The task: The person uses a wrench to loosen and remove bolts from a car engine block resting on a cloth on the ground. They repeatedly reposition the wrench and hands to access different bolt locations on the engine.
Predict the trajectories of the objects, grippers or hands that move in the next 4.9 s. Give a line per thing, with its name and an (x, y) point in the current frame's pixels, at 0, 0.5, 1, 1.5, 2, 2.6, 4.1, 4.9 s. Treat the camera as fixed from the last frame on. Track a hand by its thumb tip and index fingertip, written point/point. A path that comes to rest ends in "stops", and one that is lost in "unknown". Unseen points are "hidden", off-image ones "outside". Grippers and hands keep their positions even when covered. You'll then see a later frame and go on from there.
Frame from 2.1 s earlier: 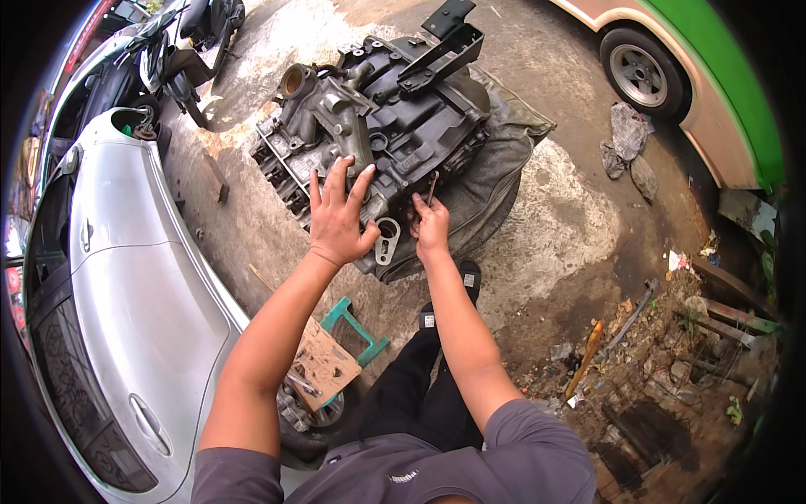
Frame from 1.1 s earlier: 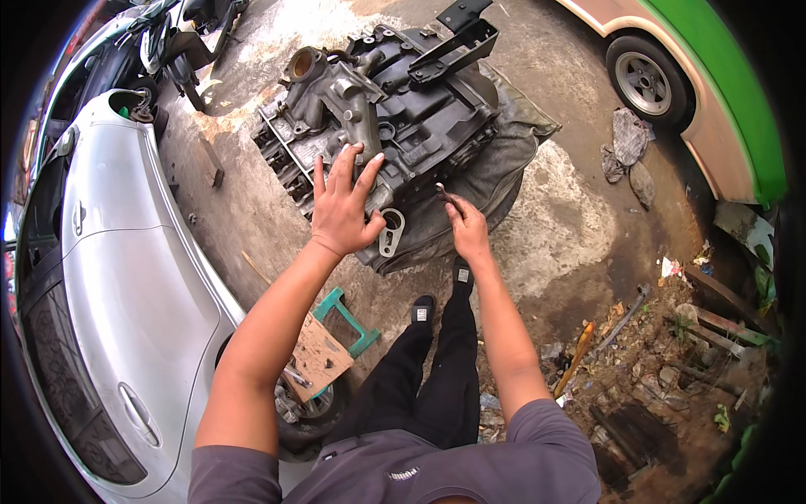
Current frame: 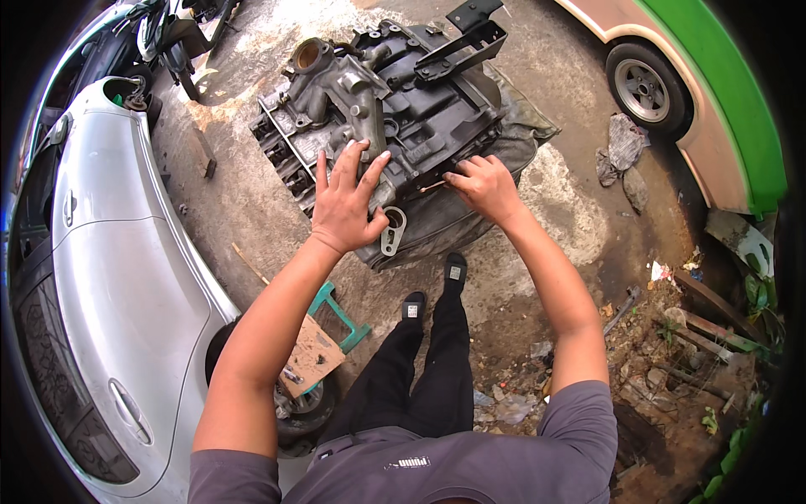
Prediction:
small metal wrench: (437, 185) (435, 182) (424, 193) (439, 211) (453, 229) (442, 184) (445, 183) (423, 215)
right hand: (454, 185)/(449, 178) (445, 181)/(450, 175) (432, 193)/(442, 186) (405, 208)/(400, 212) (453, 239)/(447, 240) (453, 189)/(460, 185) (454, 183)/(468, 175) (422, 224)/(421, 230)

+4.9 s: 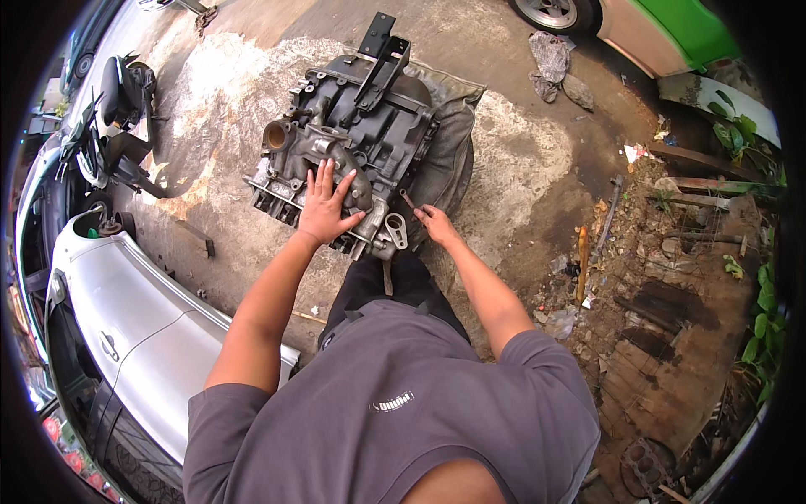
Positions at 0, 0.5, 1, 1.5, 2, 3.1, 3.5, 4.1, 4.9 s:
small metal wrench: (411, 204) (423, 192) (411, 178) (416, 174) (417, 177) (417, 203) (420, 194) (407, 180) (417, 172)
right hand: (413, 211)/(415, 216) (432, 193)/(435, 185) (423, 177)/(423, 173) (424, 169)/(428, 160) (424, 170)/(431, 156) (424, 208)/(421, 219) (435, 191)/(436, 184) (419, 175)/(421, 173) (424, 170)/(427, 160)

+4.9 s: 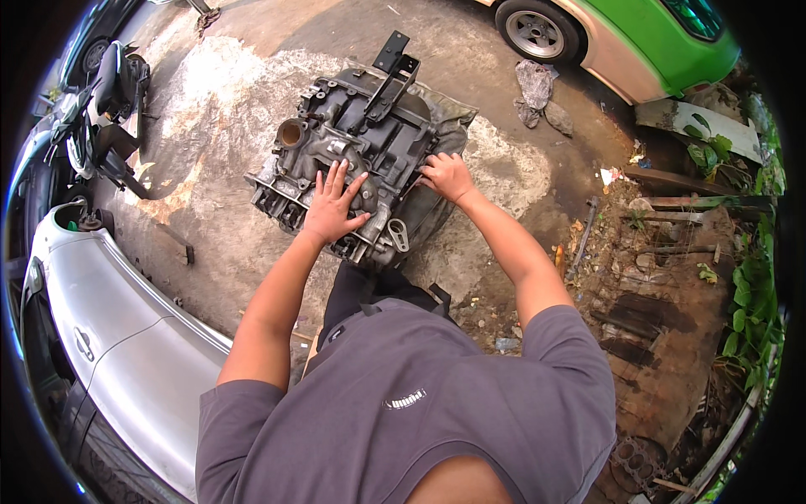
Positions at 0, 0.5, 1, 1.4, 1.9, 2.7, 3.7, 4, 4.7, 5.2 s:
small metal wrench: (414, 184) (408, 195) (404, 213) (426, 211) (419, 197) hidden (415, 187) (419, 180) (412, 196) (429, 223)
right hand: (421, 183)/(424, 173) (418, 189)/(426, 177) (405, 218)/(409, 221) (434, 218)/(437, 211) (432, 203)/(436, 203) (408, 194)/(406, 201) (415, 176)/(420, 175) (429, 162)/(425, 169) (423, 180)/(422, 184) (440, 228)/(435, 226)

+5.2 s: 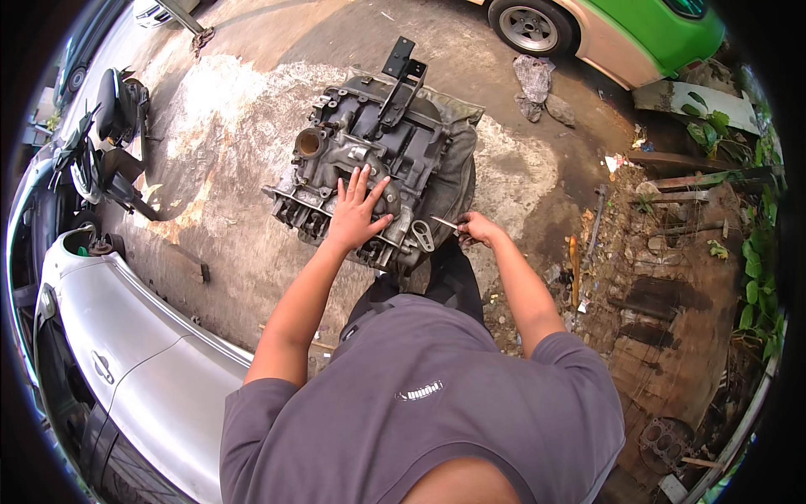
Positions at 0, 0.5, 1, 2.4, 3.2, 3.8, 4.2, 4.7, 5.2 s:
small metal wrench: (447, 223) (445, 199) hidden (429, 182) (421, 198) (453, 198) (449, 194) (435, 198) (434, 195)
right hand: (458, 227)/(453, 226) (457, 205)/(457, 201) (435, 212)/(437, 208) (429, 165)/(430, 171) (431, 184)/(429, 188) (465, 205)/(461, 205) (451, 205)/(455, 205) (440, 207)/(444, 209) (434, 213)/(434, 214)

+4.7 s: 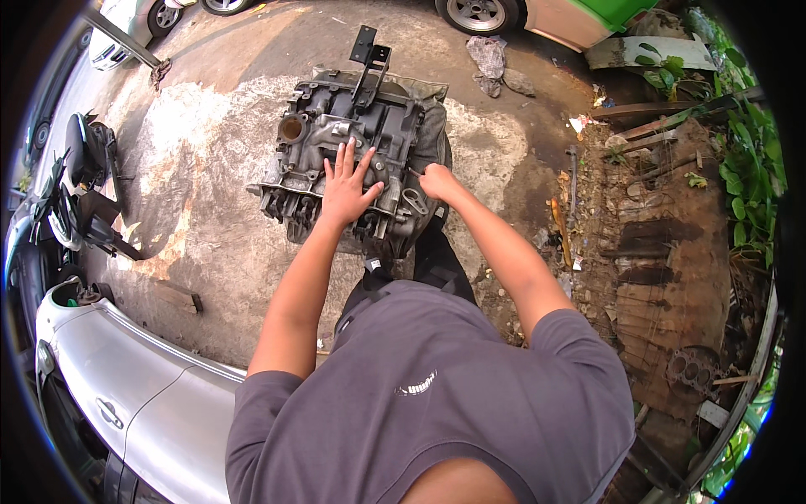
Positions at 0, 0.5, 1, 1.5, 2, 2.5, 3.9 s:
right hand: (423, 179)/(428, 182) (418, 187)/(419, 189) (413, 179)/(417, 182) (412, 151)/(410, 158) (416, 143)/(418, 154) (411, 160)/(409, 163) (408, 180)/(414, 180)

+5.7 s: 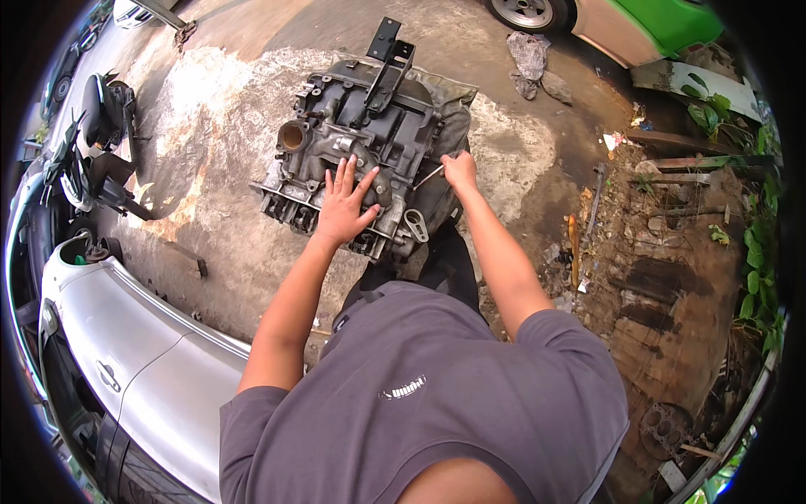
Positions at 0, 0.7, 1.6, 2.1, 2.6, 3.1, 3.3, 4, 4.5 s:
small metal wrench: (429, 176) (424, 195) (427, 159) (426, 159) (426, 158) (442, 183) (434, 189) (418, 187) (418, 197)
right hand: (441, 156)/(447, 161) (426, 198)/(429, 194) (424, 161)/(434, 154) (429, 143)/(435, 136) (429, 144)/(430, 140) (450, 189)/(448, 184) (441, 194)/(440, 190) (418, 189)/(419, 189) (416, 202)/(416, 199)

